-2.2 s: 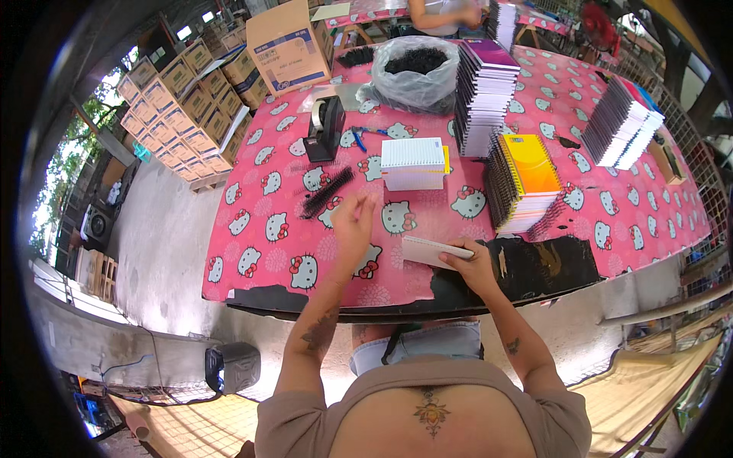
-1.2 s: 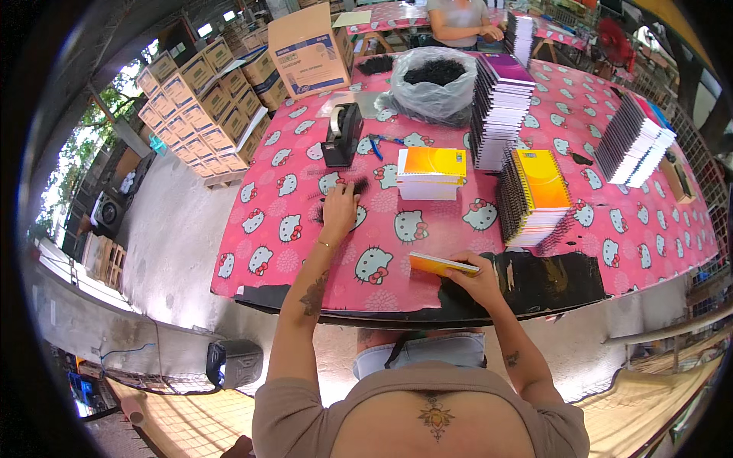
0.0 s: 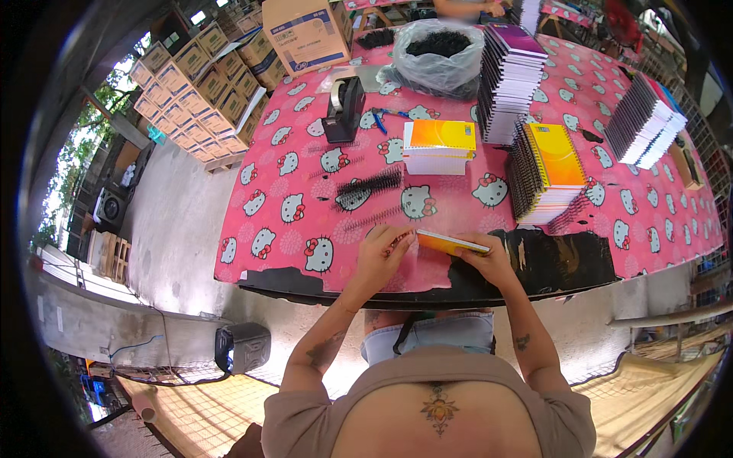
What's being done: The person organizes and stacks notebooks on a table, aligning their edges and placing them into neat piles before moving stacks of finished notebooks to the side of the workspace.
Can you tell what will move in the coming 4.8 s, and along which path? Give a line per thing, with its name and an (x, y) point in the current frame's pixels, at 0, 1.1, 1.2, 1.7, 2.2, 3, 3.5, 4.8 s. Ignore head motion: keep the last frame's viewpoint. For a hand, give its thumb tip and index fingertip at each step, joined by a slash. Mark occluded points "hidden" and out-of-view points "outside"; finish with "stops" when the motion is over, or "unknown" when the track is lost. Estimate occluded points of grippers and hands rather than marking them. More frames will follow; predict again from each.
yellow notebook: (450, 243) (459, 251) (455, 253) (448, 260) (447, 260) (443, 259) (456, 262) (452, 268)
left hand: (409, 240)/(409, 230) (444, 275)/(428, 237) (441, 238)/(419, 194) (446, 255)/(431, 213) (438, 255)/(442, 246) (437, 262)/(438, 250) (442, 261)/(444, 253) (444, 271)/(444, 261)
right hand: (458, 254)/(454, 239) (462, 253)/(460, 238) (458, 255)/(455, 243) (449, 259)/(444, 247) (447, 264)/(442, 252) (444, 265)/(445, 254) unknown

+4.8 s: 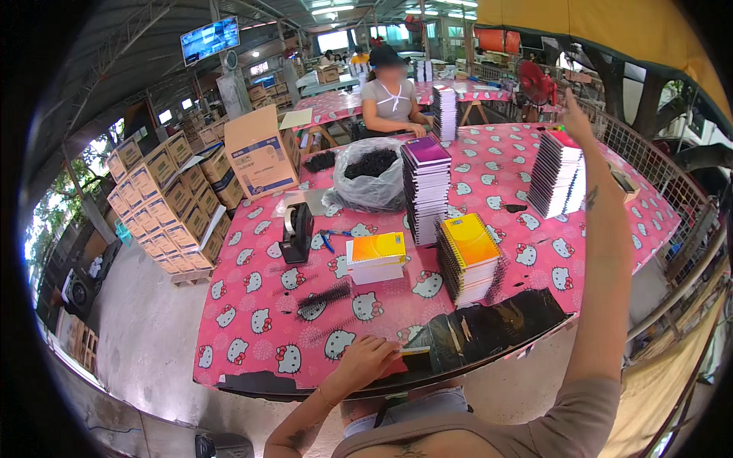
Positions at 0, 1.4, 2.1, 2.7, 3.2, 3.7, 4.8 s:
yellow notebook: (403, 353) (399, 346) (406, 339) (388, 333) (402, 334) (410, 334) (476, 265)
black spiral coil: hidden hidden hidden (391, 324) (411, 329) (416, 329) hidden
left hand: (397, 356)/(395, 349) (397, 350)/(392, 335) (420, 353)/(401, 317) (418, 357)/(412, 336) (408, 338)/(408, 329) (409, 342)/(411, 331) (404, 379)/(423, 355)
right hand: (562, 108)/(567, 86) (398, 353)/(393, 344) (403, 346)/(400, 338) (402, 340)/(398, 332) (423, 333)/(418, 326) (420, 332)/(427, 326) (453, 343)/(456, 327)

